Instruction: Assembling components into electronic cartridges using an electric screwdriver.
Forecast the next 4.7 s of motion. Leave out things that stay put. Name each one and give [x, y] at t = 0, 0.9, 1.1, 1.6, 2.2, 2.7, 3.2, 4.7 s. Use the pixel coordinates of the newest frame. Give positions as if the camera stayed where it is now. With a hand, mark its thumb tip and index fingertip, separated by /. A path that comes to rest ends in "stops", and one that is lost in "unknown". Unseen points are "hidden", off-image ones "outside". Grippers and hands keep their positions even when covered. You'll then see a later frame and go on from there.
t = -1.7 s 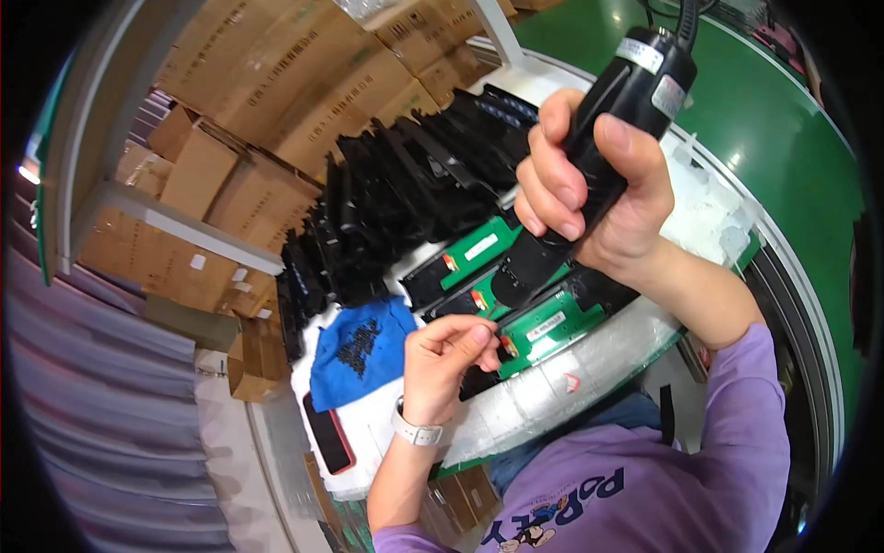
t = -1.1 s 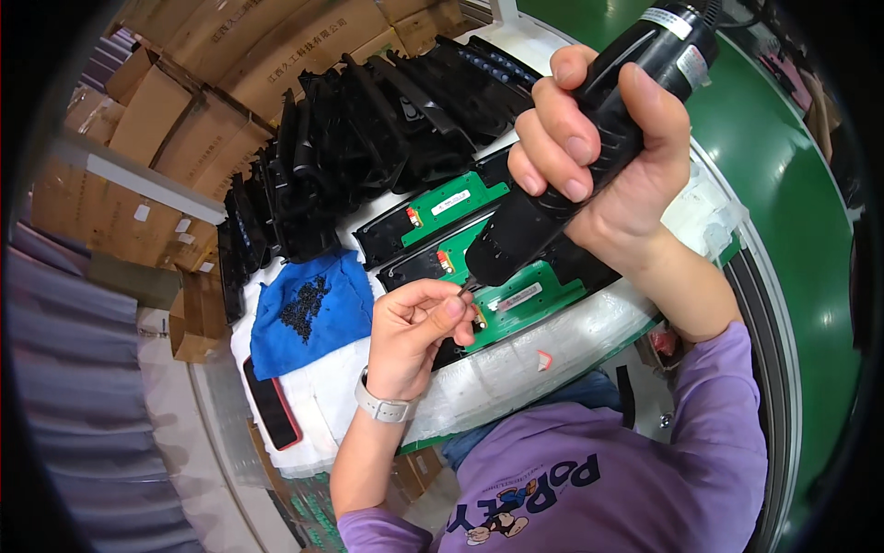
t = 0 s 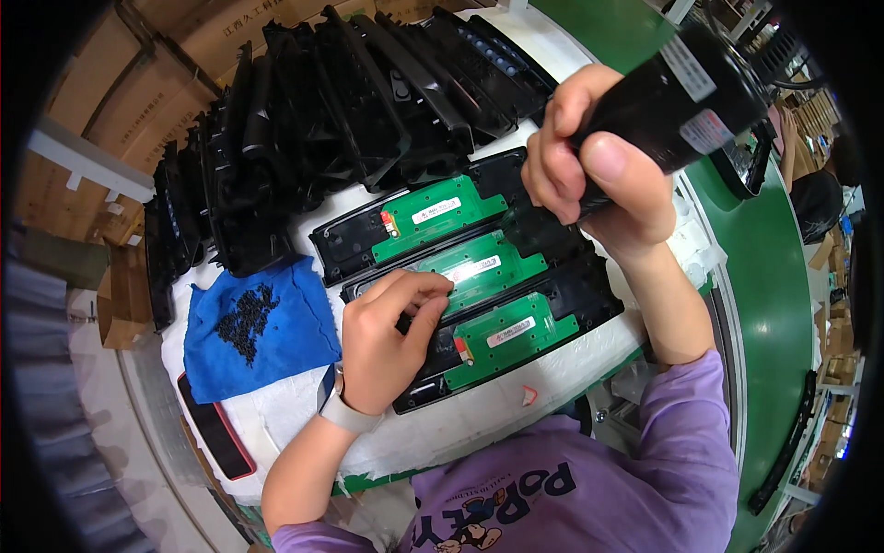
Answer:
black electric screwdriver: [649, 124] [675, 225] [671, 227] [657, 231] [658, 184] [601, 172] [713, 265] [674, 344]
left hand: [441, 301]/[443, 288] [405, 292]/[410, 278] [438, 313]/[440, 292] [439, 316]/[435, 296] [464, 334]/[448, 290] [468, 333]/[452, 293] [288, 299]/[279, 304] [426, 347]/[438, 340]
right hand: [597, 149]/[562, 119] [781, 193]/[721, 141] [760, 187]/[688, 143] [745, 182]/[673, 147] [617, 216]/[571, 168] [485, 270]/[496, 218] [744, 320]/[678, 219] [820, 352]/[741, 251]

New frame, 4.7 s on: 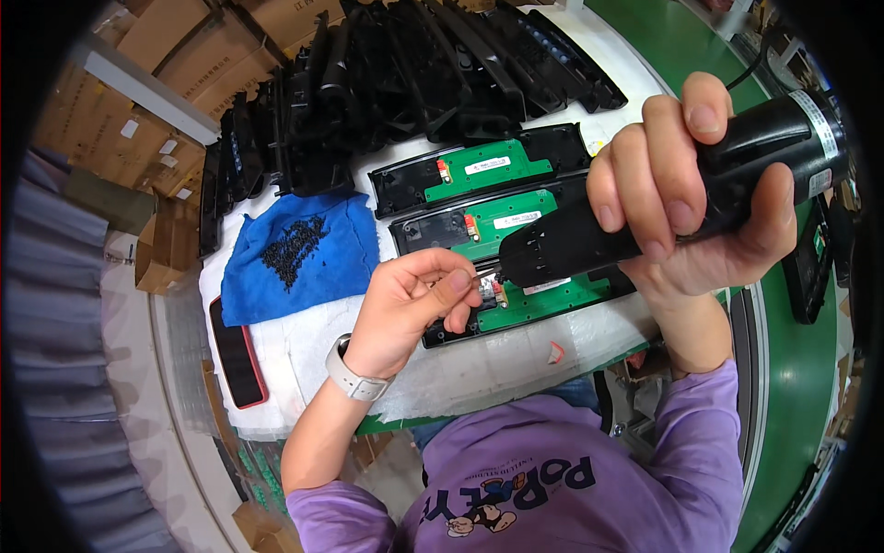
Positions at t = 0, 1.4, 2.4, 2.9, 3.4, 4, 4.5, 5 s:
black electric screwdriver: [677, 191] [635, 179] [617, 223] [653, 174] [637, 174] [674, 161] [667, 193] [659, 178]
left hand: [463, 276]/[475, 273] [408, 234]/[414, 233] [421, 233]/[431, 237] [463, 278]/[475, 272] [472, 296]/[476, 283] [376, 237]/[393, 222] [391, 231]/[405, 223] [454, 265]/[456, 259]
right hand: [817, 201]/[705, 100] [571, 236]/[559, 179] [500, 285]/[516, 226] [766, 140]/[684, 90] [739, 141]/[653, 105] [638, 211]/[612, 163] [585, 260]/[588, 195] [768, 167]/[684, 116]

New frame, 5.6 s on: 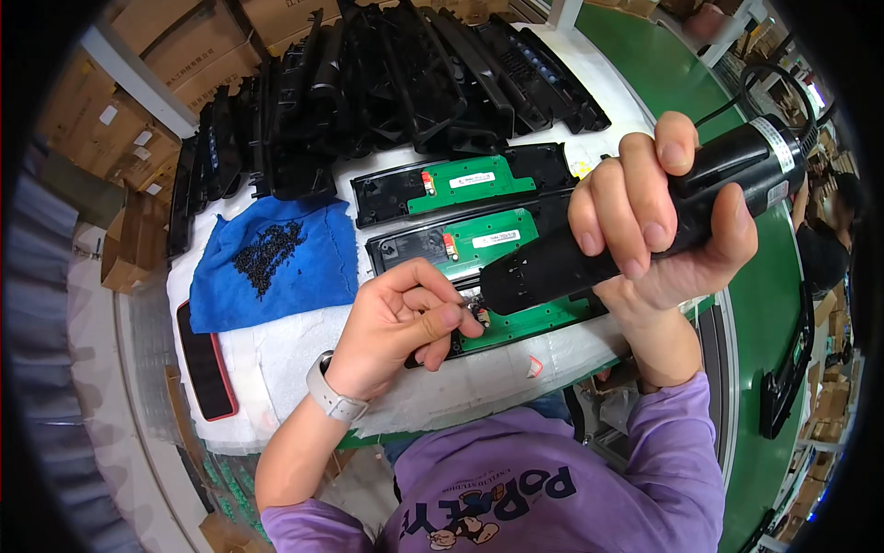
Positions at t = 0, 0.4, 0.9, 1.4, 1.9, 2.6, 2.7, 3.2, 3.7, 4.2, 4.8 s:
black electric screwdriver: [646, 216] [640, 218] [631, 178] [594, 140] [583, 150] [629, 201] [625, 202] [621, 126] [594, 121] [576, 109] [615, 131]
left hand: [458, 306]/[452, 303] [456, 313]/[456, 311] [428, 284]/[437, 260] [362, 239]/[382, 237] [400, 252]/[397, 246] [440, 297]/[430, 291] [440, 299]/[433, 293] [318, 242]/[284, 212] [275, 248]/[269, 249] [274, 237]/[269, 244] [370, 257]/[379, 264]
right hand: [751, 203]/[679, 154] [749, 191]/[676, 151] [708, 140]/[625, 113] [521, 166]/[508, 141] [475, 198]/[484, 169] [737, 165]/[654, 118] [732, 172]/[651, 127] [598, 104]/[556, 94] [562, 98]/[535, 90] [530, 97]/[523, 95] [556, 136]/[534, 114]

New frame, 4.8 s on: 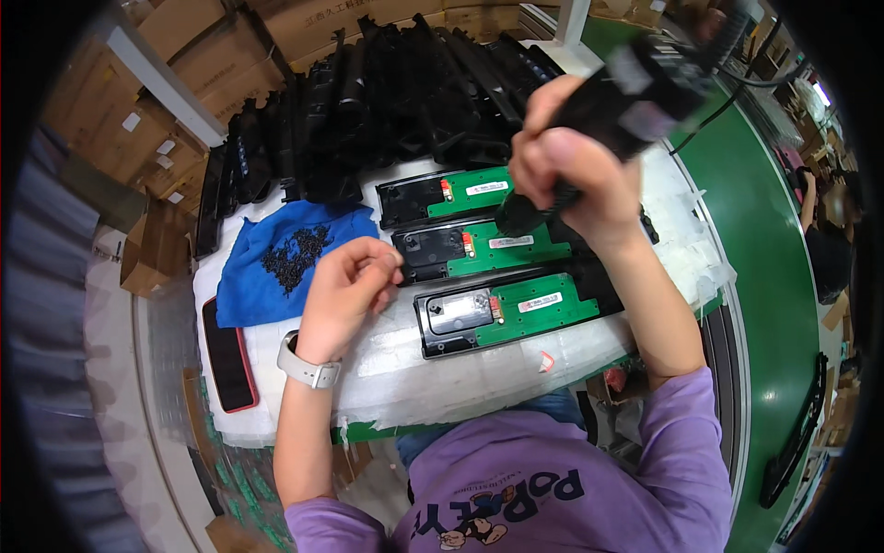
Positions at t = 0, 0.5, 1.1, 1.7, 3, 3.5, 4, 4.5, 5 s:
black electric screwdriver: [601, 131] [619, 188] [603, 186] [547, 164] [602, 179] [620, 180] [689, 181] [689, 179] [693, 197]
black cartridge with green circuit board: [497, 245] [497, 245] [497, 245] [497, 245] [497, 245] [497, 245] [497, 245] [497, 245] [515, 233]
left hand: [392, 257]/[400, 263] [437, 278]/[444, 271] [437, 284]/[440, 266] [396, 253]/[397, 244] [436, 291]/[438, 272] [471, 312]/[453, 245] [442, 282]/[441, 265] [444, 284]/[443, 265] [450, 288]/[447, 271]
right hand: [549, 138]/[533, 121] [721, 170]/[636, 117] [690, 143]/[609, 113] [480, 192]/[472, 166] [690, 120]/[617, 97] [678, 121]/[612, 101] [701, 189]/[667, 157] [665, 193]/[644, 162] [626, 221]/[628, 191]

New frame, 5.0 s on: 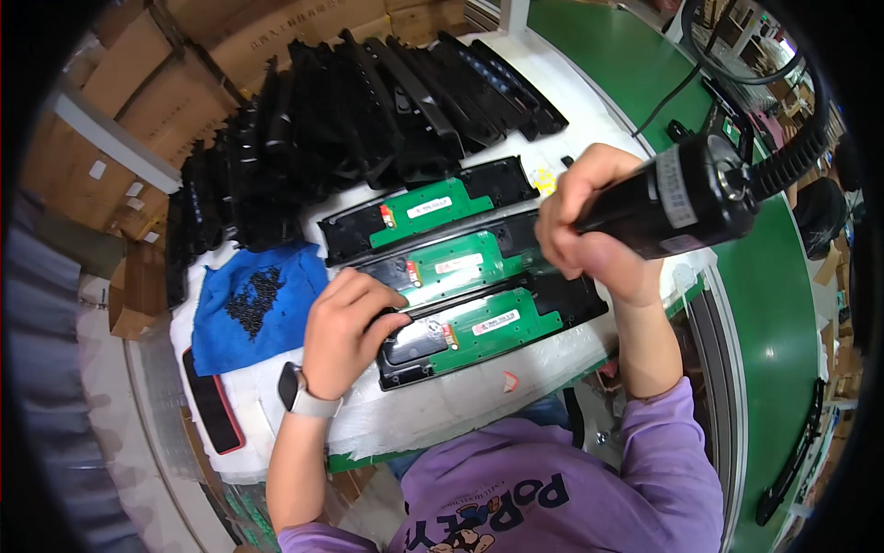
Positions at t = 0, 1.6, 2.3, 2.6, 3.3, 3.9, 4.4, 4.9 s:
black electric screwdriver: [649, 207] [671, 252] [643, 214] [608, 152] [506, 176] [512, 192] [497, 190] [431, 165]
left hand: [402, 320]/[396, 304] [344, 302]/[335, 279] [250, 283]/[253, 281] [319, 245]/[342, 243] [387, 282]/[410, 275] [397, 298]/[414, 284] [403, 301]/[417, 287] [349, 266]/[371, 254]
right hand: [566, 247]/[568, 208] [762, 248]/[729, 195] [710, 197]/[650, 164] [715, 91]/[558, 57] [675, 90]/[527, 41] [678, 93]/[539, 48] [643, 74]/[513, 45] [398, 169]/[373, 162]

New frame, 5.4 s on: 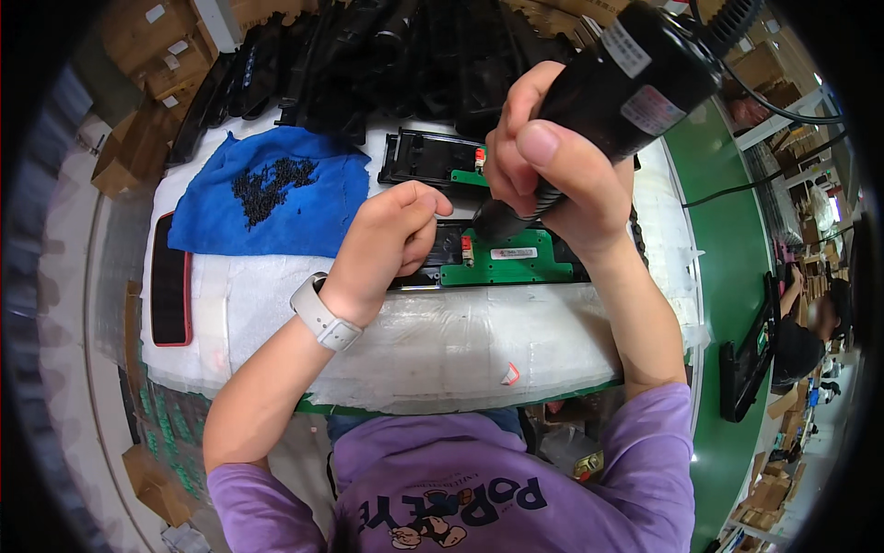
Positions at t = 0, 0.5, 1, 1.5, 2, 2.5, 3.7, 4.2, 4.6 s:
black electric screwdriver: [601, 118] [661, 160] [666, 186] [632, 175] [602, 209] [597, 246] [663, 171] [652, 180] [646, 209]
left hand: [431, 195]/[447, 212] [453, 215]/[446, 222] [460, 234]/[455, 244] [418, 184]/[440, 192] [411, 181]/[430, 188] [439, 203]/[440, 196] [435, 199]/[456, 209] [424, 200]/[445, 200] [435, 205]/[453, 212]
right hand: [528, 131]/[519, 124] [770, 137]/[700, 77] [806, 207]/[747, 129] [617, 202]/[546, 147] [555, 269]/[526, 212] [473, 323]/[487, 240] [681, 144]/[625, 126] [577, 204]/[564, 172] [543, 233]/[556, 193]

